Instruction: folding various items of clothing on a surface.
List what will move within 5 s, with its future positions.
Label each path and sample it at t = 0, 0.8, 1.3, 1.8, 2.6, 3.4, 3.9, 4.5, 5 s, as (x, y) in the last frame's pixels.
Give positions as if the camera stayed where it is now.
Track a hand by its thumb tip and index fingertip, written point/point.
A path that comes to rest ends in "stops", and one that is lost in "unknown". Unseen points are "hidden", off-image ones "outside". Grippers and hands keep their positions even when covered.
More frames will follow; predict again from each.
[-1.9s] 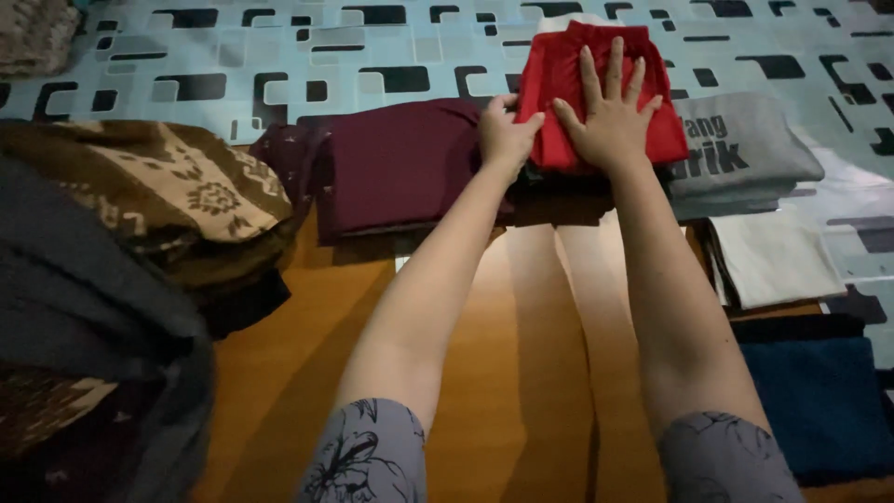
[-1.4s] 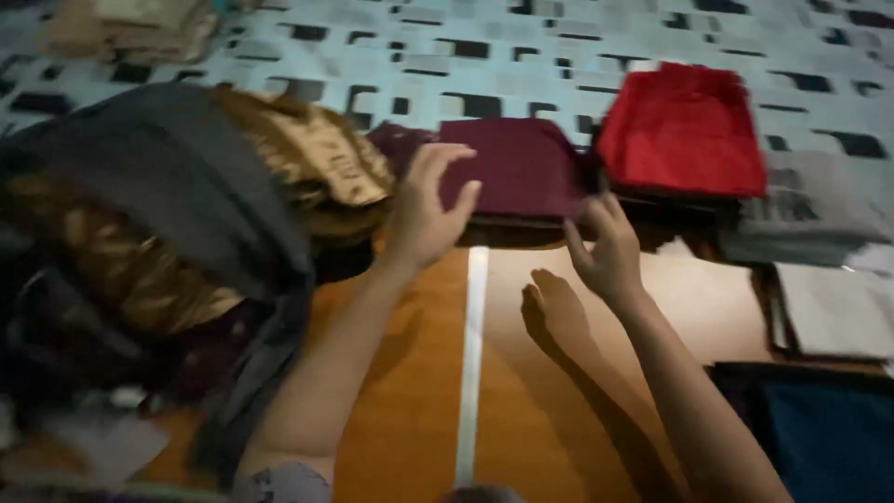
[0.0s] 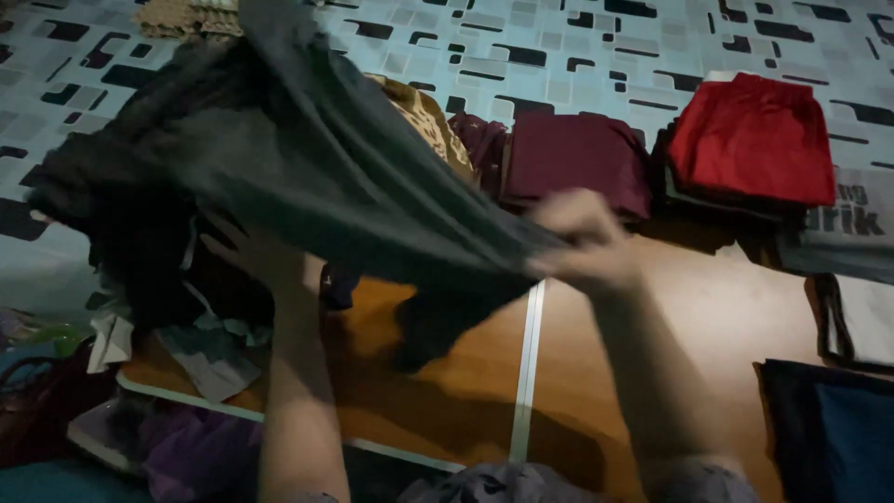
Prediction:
dark gray jogger pants: (328, 175) (525, 389) (604, 375) (539, 348) (523, 358) (500, 323) (503, 314) (421, 262) (412, 258)
left hand: (324, 203)/(255, 174) (444, 317)/(441, 318) (537, 335)/(531, 329) (463, 338)/(480, 318) (437, 315)/(418, 302) (317, 252)/(311, 249) (360, 260)/(322, 241) (145, 196)/(101, 183) (332, 217)/(320, 209)
right hand: (550, 256)/(552, 259) (584, 325)/(595, 296) (348, 443)/(358, 392) (556, 298)/(559, 292) (691, 325)/(683, 315) (833, 322)/(863, 328) (723, 328)/(752, 292) (781, 278)/(797, 281) (692, 326)/(716, 284)

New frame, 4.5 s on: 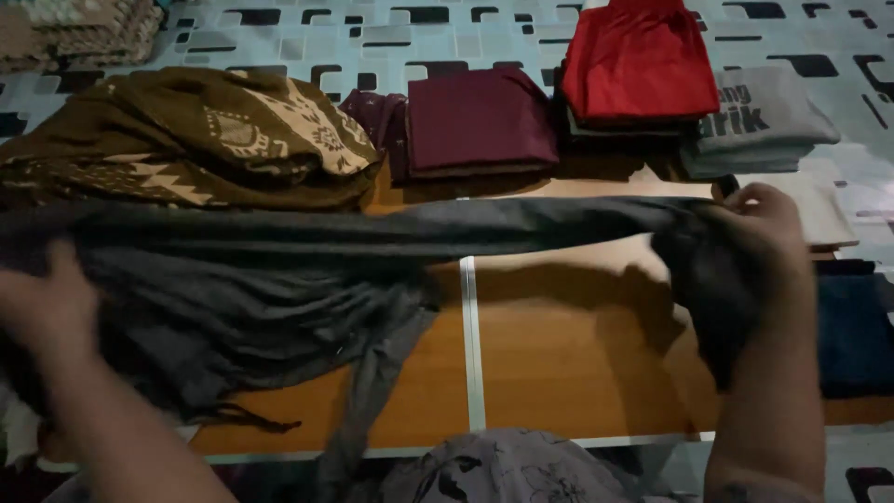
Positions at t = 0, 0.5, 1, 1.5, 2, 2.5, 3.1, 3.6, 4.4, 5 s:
dark gray jogger pants: (342, 265) (347, 263) (360, 256) (362, 265) (371, 257) (362, 255) (361, 254) (373, 269) (383, 282) (384, 273)
left hand: (65, 251)/(16, 247) (255, 238)/(237, 232) (313, 266)/(299, 212) (262, 231)/(253, 227) (354, 269)/(331, 256) (378, 331)/(373, 315) (399, 323)/(362, 280) (347, 314)/(342, 302) (312, 247)/(300, 224) (284, 232)/(266, 237)
right hand: (715, 215)/(731, 215) (638, 277)/(653, 233) (692, 243)/(692, 218) (725, 216)/(717, 224) (668, 264)/(698, 275) (651, 266)/(695, 266) (670, 247)/(682, 244) (705, 227)/(716, 202) (733, 221)/(737, 207) (718, 231)/(725, 202)

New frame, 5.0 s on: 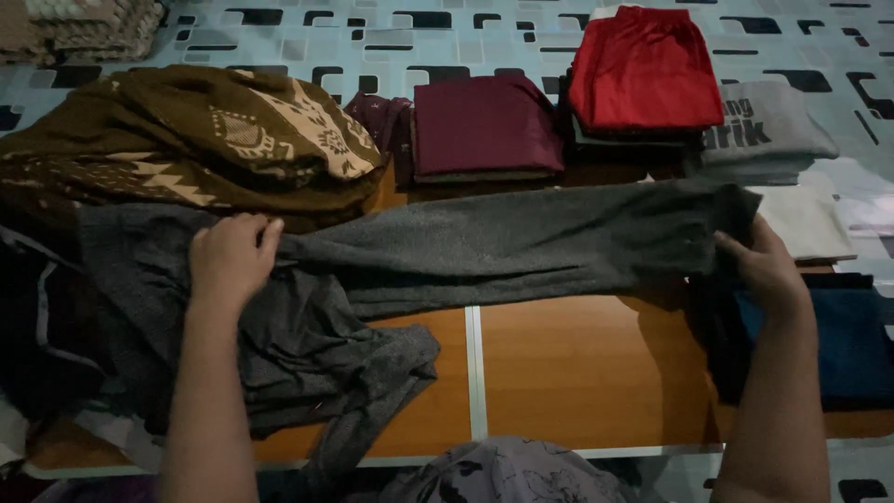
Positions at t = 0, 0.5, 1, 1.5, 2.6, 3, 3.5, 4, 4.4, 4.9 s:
dark gray jogger pants: (384, 272) (392, 273) (383, 244) (394, 254) (385, 279) (388, 274) (400, 269) (396, 276) (405, 283) (408, 284)
left hand: (284, 230)/(266, 236) (301, 270)/(276, 263) (215, 177)/(210, 174) (365, 279)/(344, 236) (353, 434)/(338, 431) (340, 413)/(325, 413) (401, 293)/(388, 249) (350, 364)/(309, 319) (242, 345)/(234, 321) (281, 360)/(264, 332)
right hand: (717, 235)/(724, 206) (726, 231)/(738, 203) (733, 233)/(748, 200) (717, 235)/(729, 206) (433, 372)/(431, 356) (427, 404)/(423, 369) (531, 285)/(510, 283) (659, 297)/(687, 288) (764, 302)/(771, 290) (653, 263)/(677, 246)

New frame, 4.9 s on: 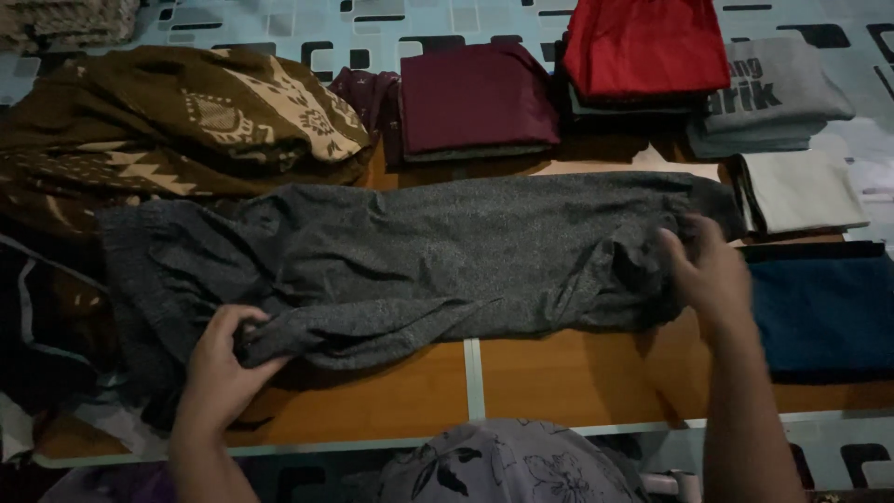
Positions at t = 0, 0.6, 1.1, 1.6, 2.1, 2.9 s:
dark gray jogger pants: (405, 272) (401, 278) (403, 287) (412, 289) stops
left hand: (280, 352)/(261, 324) (227, 359)/(216, 330) (297, 368)/(277, 337) (235, 380)/(234, 353) (281, 386)/(275, 355) (301, 378)/(282, 358)
right hand: (659, 244)/(685, 225) (770, 270)/(788, 263) (664, 257)/(699, 244) (817, 280)/(820, 264) (714, 324)/(736, 320) (733, 306)/(746, 306)

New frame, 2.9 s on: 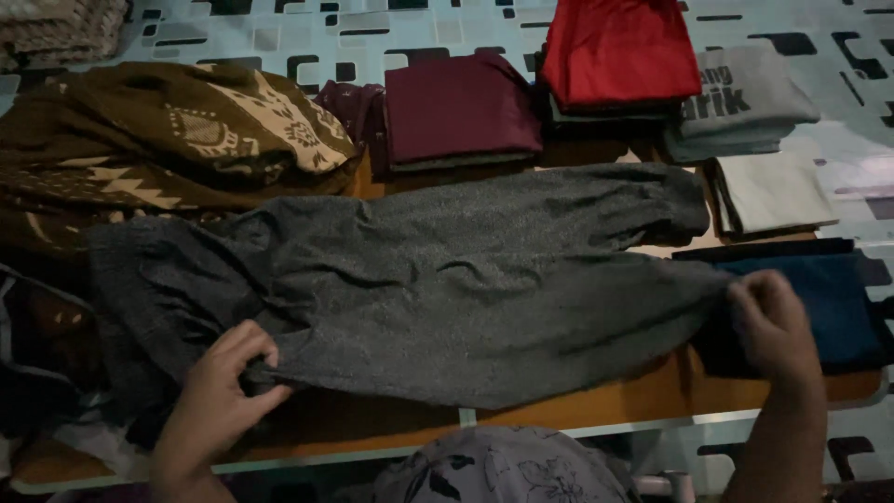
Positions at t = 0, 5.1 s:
dark gray jogger pants: (405, 293) (467, 272)
left hand: (291, 384)/(271, 364) (82, 313)/(88, 290)

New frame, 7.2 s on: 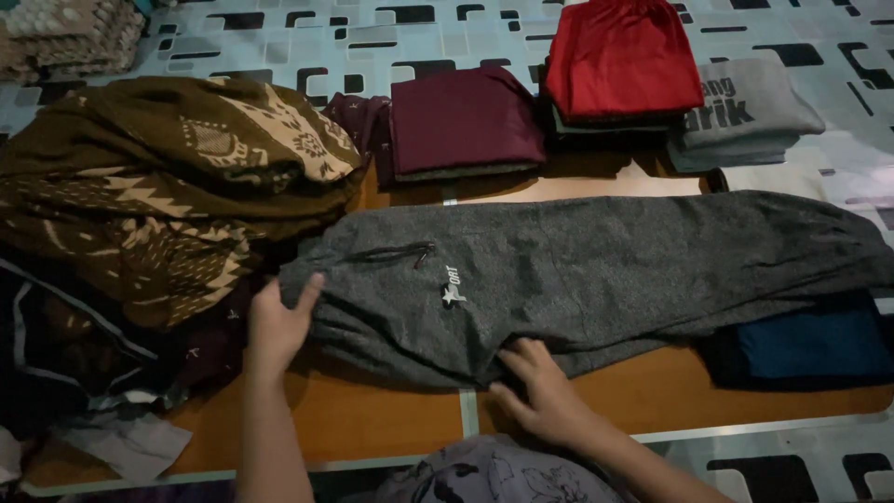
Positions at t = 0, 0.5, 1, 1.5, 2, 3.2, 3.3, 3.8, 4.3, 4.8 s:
left hand: (312, 272)/(293, 287) (306, 275)/(305, 270) (300, 359)/(312, 345) (301, 325)/(300, 326) (315, 289)/(273, 283) (416, 288)/(382, 242) (422, 256)/(410, 231) (450, 227)/(456, 204) (450, 213)/(448, 192) (454, 212)/(449, 201)
right hand: (495, 389)/(501, 352) (523, 333)/(516, 321) (548, 351)/(551, 361) (529, 362)/(563, 382) (535, 326)/(505, 323) (542, 288)/(540, 263) (521, 305)/(516, 276) (499, 382)/(487, 353) (504, 351)/(520, 339) (504, 351)/(513, 345)

